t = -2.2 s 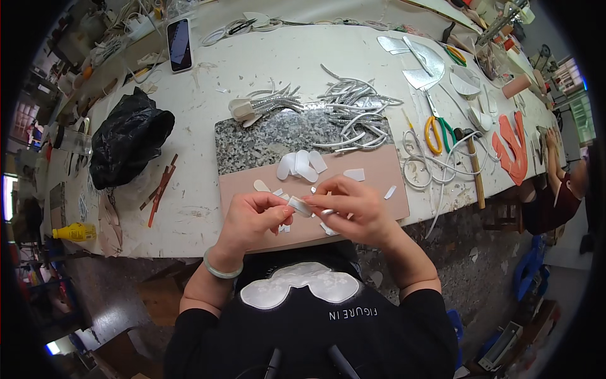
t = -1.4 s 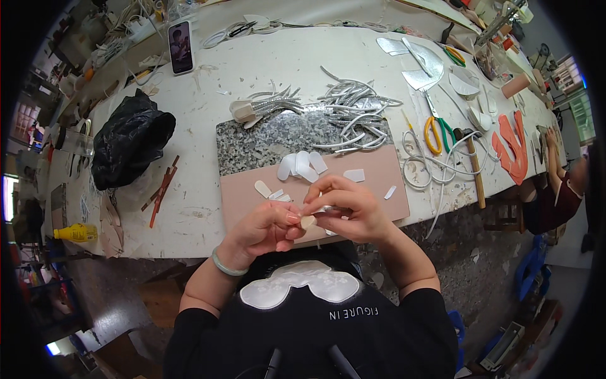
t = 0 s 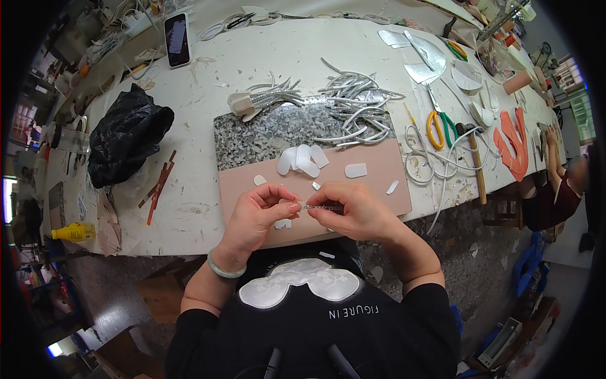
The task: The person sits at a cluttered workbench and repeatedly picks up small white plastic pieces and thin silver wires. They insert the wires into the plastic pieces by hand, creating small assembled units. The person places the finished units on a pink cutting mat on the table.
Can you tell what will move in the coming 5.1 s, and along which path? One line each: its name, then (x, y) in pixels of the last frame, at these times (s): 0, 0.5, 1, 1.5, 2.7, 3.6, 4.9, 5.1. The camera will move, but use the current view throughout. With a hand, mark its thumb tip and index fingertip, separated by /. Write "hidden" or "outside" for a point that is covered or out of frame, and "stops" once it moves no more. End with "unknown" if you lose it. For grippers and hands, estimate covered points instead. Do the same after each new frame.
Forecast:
beige adhesive tab: (297, 206) (301, 212) (329, 191) (300, 189) (297, 195) (241, 144) (246, 118) (246, 118)
silver cord: (324, 207) (326, 209) (360, 197) (333, 198) (329, 196) (253, 140) (284, 116) (282, 118)
white rounded tab: hidden hidden hidden (300, 176) (295, 193) (241, 145) (246, 121) (246, 121)
left hand: (292, 206)/(293, 196) (297, 211)/(299, 201) (307, 173)/(320, 156) (290, 179)/(292, 164) (292, 202)/(295, 176) (240, 152)/(235, 133) (266, 184)/(259, 175) (279, 168)/(272, 157)
right hand: (314, 214)/(313, 206) (309, 220)/(314, 213) (343, 201)/(341, 192) (322, 204)/(318, 193) (317, 200)/(320, 197) (255, 147)/(261, 140) (305, 119)/(309, 112) (328, 146)/(328, 134)

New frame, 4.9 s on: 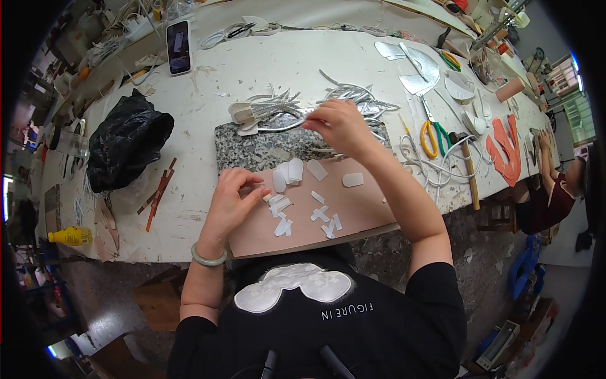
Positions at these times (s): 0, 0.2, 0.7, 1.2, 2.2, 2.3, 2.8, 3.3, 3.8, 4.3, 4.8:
beige adhesive tab: (265, 196) (265, 196) (265, 196) (272, 201) (277, 206) (276, 206) (283, 197) (282, 205) (288, 207) (290, 213) (290, 213)
silver cord: hidden hidden (344, 160) (290, 211) (294, 220) (295, 223) (316, 196) (315, 198) (307, 206) (308, 211) (308, 211)
left hand: (266, 192)/(259, 184) (279, 177)/(271, 166) (277, 184)/(272, 169) (271, 206)/(266, 201) (275, 214)/(282, 210) (275, 215)/(280, 210) (265, 198)/(272, 202) (279, 209)/(278, 189) (281, 217)/(282, 207) (282, 217)/(286, 205) (282, 216)/(283, 202)
right hand: (304, 130)/(308, 123) (326, 156)/(326, 144) (339, 166)/(336, 158) (285, 213)/(279, 197) (295, 218)/(282, 204) (294, 218)/(283, 206) (304, 209)/(307, 201) (302, 203)/(299, 183) (301, 209)/(300, 210) (302, 214)/(301, 214) (299, 217)/(297, 215)

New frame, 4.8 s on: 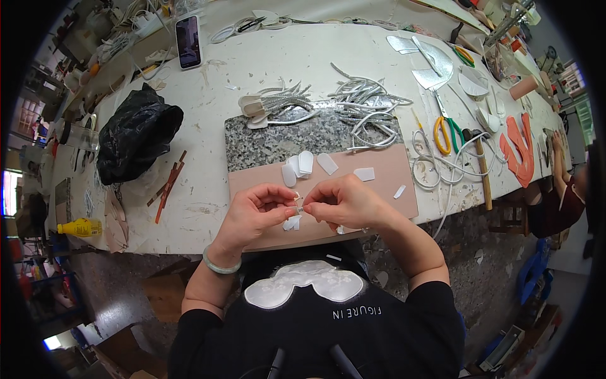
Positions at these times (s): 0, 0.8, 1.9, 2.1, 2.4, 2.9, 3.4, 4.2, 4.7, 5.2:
beige adhesive tab: (298, 208) (324, 193) (284, 212) (285, 212) (284, 203) (284, 205) (283, 205) (255, 130) (258, 118) (258, 118)
silver cord: (317, 206) (358, 199) (320, 202) (319, 202) (319, 199) (320, 200) (318, 201) (277, 123) (297, 121) (290, 122)
white rounded tab: (289, 176) (289, 176) (277, 193) (283, 198) (282, 201) (282, 204) (281, 205) (256, 132) (258, 123) (258, 123)
left hand: (291, 211)/(292, 196) (279, 173)/(275, 156) (275, 196)/(281, 174) (279, 204)/(287, 182) (278, 210)/(288, 187) (278, 213)/(287, 189) (283, 212)/(288, 189) (254, 151)/(239, 127) (284, 167)/(285, 154) (290, 174)/(292, 160)
right hand: (307, 211)/(306, 210) (335, 204)/(336, 202) (305, 213)/(302, 202) (306, 211)/(306, 203) (307, 204)/(309, 200) (305, 208)/(307, 202) (305, 208)/(307, 203) (286, 127)/(289, 124) (333, 109)/(336, 102) (359, 143)/(360, 137)

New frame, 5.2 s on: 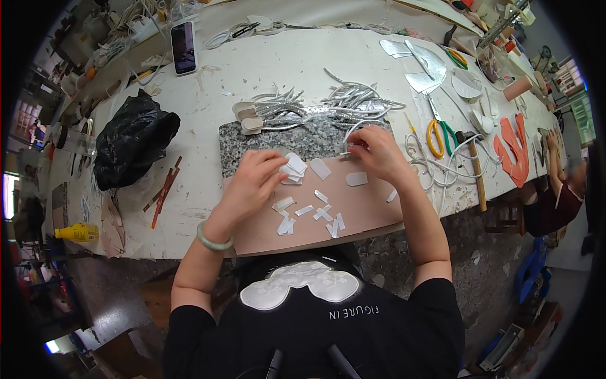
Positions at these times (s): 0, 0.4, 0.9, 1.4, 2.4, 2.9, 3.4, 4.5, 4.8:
beige adhesive tab: (282, 204) (289, 202) (299, 195) (305, 188) (368, 129) (403, 137) (284, 169) (281, 214) (282, 215)
silver cord: (352, 133) (327, 143) (329, 154) (339, 162) (414, 148) (470, 194) (329, 137) (318, 210) (319, 211)
left hand: (284, 179)/(286, 166) (283, 209)/(279, 204) (291, 199)/(290, 179) (302, 195)/(297, 176) (361, 130)/(363, 133) (396, 135)/(393, 139) (269, 169)/(278, 169) (274, 218)/(272, 212) (277, 217)/(273, 214)
right hand: (352, 148)/(353, 142) (338, 170)/(334, 162) (314, 199)/(310, 189) (318, 198)/(312, 192) (431, 124)/(429, 120) (501, 189)/(495, 185) (329, 152)/(322, 123) (306, 218)/(302, 210) (304, 218)/(300, 211)

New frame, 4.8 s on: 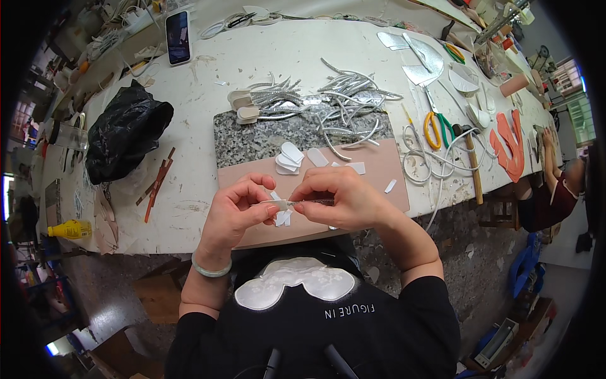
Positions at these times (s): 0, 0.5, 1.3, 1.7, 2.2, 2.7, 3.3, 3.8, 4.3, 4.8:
beige adhesive tab: (279, 205) (279, 207) (314, 184) (291, 183) (278, 201) (278, 202) (278, 199) (270, 198) (246, 110) (242, 111)
silver cord: (317, 201) (313, 202) (342, 185) (319, 185) (309, 198) (310, 198) (308, 196) (299, 195) (267, 103) (264, 97)
white rounded tab: hidden hidden (290, 163) (272, 166) (275, 198) (276, 202) (275, 199) (267, 198) (246, 113) (242, 114)
left hand: (274, 208)/(270, 204) (278, 212)/(273, 207) (285, 158)/(291, 146) (265, 168)/(263, 165) (266, 188)/(284, 185) (278, 202)/(286, 190) (277, 196)/(284, 182) (274, 198)/(281, 197) (212, 170)/(210, 154) (133, 139)/(133, 138)
right hand: (302, 208)/(297, 201) (295, 215)/(300, 209) (328, 189)/(325, 183) (312, 190)/(306, 187) (303, 206)/(302, 199) (300, 205)/(299, 198) (301, 202)/(300, 197) (297, 201)/(295, 195) (269, 105)/(270, 101) (267, 101)/(269, 97)

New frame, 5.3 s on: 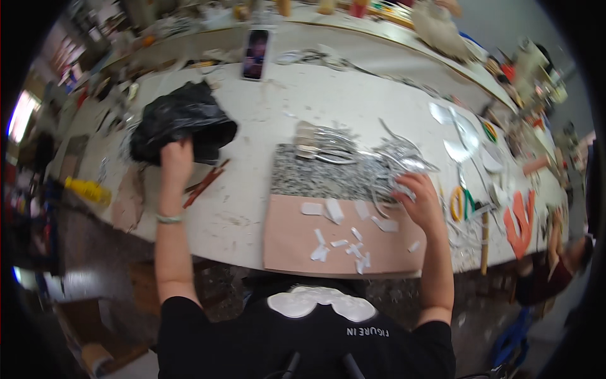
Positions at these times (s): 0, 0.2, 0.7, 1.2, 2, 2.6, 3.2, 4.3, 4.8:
clear plastic bag: hidden hidden (177, 168) (180, 175) (181, 183) stops
bunch of beige tabs: hidden hidden hidden hidden hidden (170, 173) (253, 195) stops
silver cord: hidden (394, 193) (427, 172) (423, 191) (414, 192) (412, 193) (404, 204) (322, 238) (375, 229)
left hand: (187, 133)/(186, 131) (182, 172)/(182, 165) (166, 137)/(162, 129) (171, 170)/(172, 163) (185, 179)/(164, 146) (170, 172)/(164, 155) (244, 193)/(241, 179) (306, 229)/(313, 228) (308, 225)/(317, 226)
right hand: (396, 192)/(398, 180) (395, 199)/(395, 186) (427, 180)/(430, 174) (424, 196)/(428, 190) (415, 199)/(417, 192) (414, 199)/(417, 190) (407, 209)/(407, 195) (325, 238)/(318, 225) (353, 236)/(347, 233)

